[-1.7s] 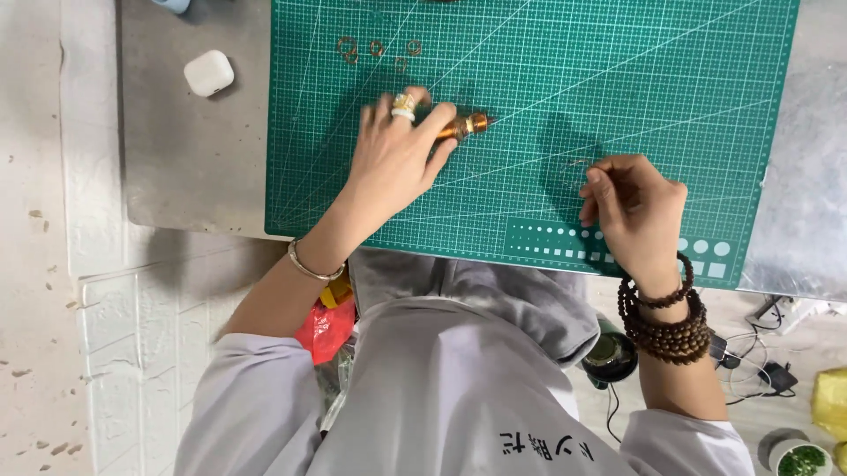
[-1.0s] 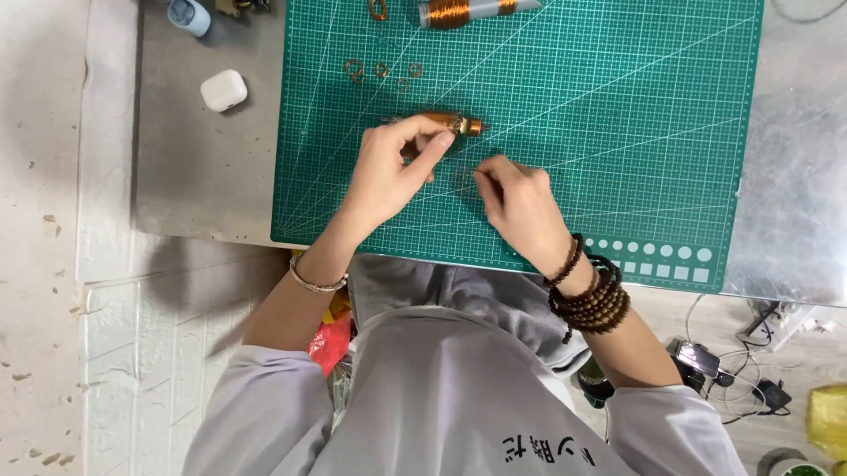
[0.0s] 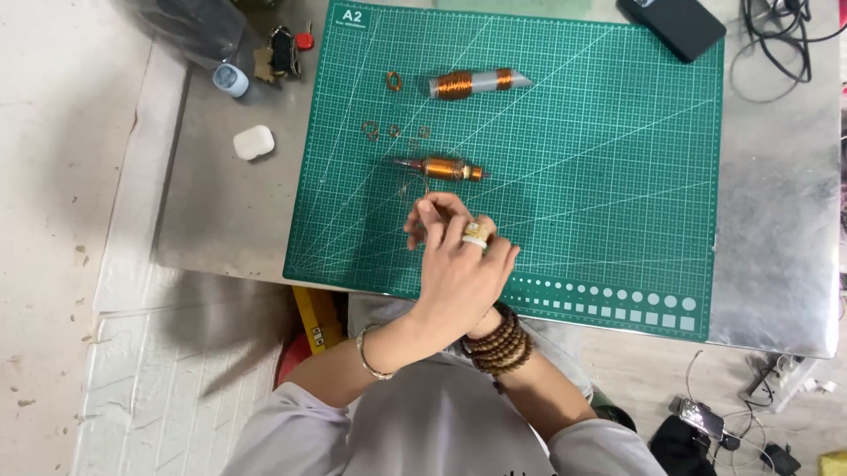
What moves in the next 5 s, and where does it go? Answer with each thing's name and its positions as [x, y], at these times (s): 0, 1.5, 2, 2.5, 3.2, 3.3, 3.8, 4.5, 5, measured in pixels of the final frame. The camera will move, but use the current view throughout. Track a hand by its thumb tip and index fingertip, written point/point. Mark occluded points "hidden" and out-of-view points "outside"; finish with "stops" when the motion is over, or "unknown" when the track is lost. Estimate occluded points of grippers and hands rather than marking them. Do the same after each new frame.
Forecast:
small pointed spool of copper wire: [443, 168] [417, 130] [404, 102] stops
thin copper wire strand: [418, 192] [551, 153] [530, 130] [524, 131] [499, 128] [498, 126] [512, 149] [522, 145] [499, 135]
left hand: [513, 236]/[496, 250] [470, 163]/[463, 159] [523, 127]/[532, 146] [518, 126]/[532, 128] [485, 100]/[503, 79] [489, 109]/[503, 81] [504, 138]/[521, 135] [505, 158]/[520, 143] [490, 123]/[507, 110]
right hand: [434, 215]/[424, 206] [567, 150]/[556, 155] [531, 136]/[524, 136] [521, 134]/[515, 139] [511, 156]/[502, 149] [513, 155]/[503, 149] [522, 161]/[514, 163] [524, 145]/[516, 149] [514, 157]/[501, 158]

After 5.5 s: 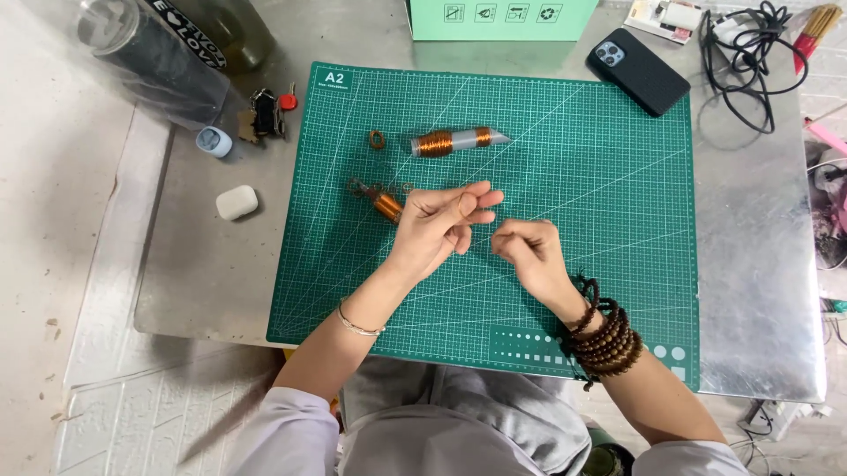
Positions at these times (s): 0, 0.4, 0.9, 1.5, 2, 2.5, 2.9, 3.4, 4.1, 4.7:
small pointed spool of copper wire: [388, 206] [388, 206] [388, 206] [388, 206] [388, 206] [388, 206] [388, 206] [415, 233] [449, 267] [500, 279]
thin copper wire strand: [482, 209] [496, 224] [492, 247] [501, 233] [490, 228] [474, 194] [490, 210] [483, 221] [466, 183] [486, 219]
left hand: [471, 199]/[488, 185] [483, 222]/[497, 214] [488, 258]/[502, 257] [492, 250]/[507, 244] [485, 245]/[502, 235] [473, 195]/[481, 177] [474, 209]/[487, 200] [477, 229]/[486, 223] [465, 185]/[478, 167] [488, 235]/[500, 229]
right hand: [497, 236]/[488, 257] [494, 243]/[489, 256] [502, 235]/[495, 244] [526, 206]/[515, 218] [514, 207]/[506, 216] [480, 229]/[472, 231] [500, 230]/[494, 232] [494, 227]/[490, 229] [480, 220]/[468, 226] [507, 199]/[498, 209]

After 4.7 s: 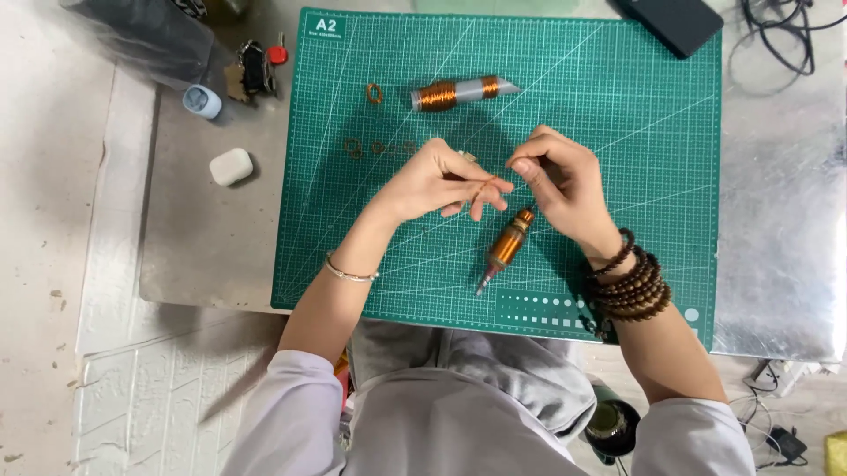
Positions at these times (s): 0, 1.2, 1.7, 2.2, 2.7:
small pointed spool of copper wire: [508, 243] [562, 239] [570, 214] [579, 186] [589, 155]
thin copper wire strand: [494, 178] [488, 169] [477, 141] [487, 169] [485, 188]
left hand: [495, 196]/[508, 189] [490, 180]/[502, 174] [483, 143]/[494, 123] [479, 172]/[483, 180] [489, 198]/[502, 191]
right hand: [516, 156]/[506, 167] [505, 157]/[497, 170] [489, 174]/[479, 186] [501, 177]/[492, 183] [511, 162]/[499, 168]

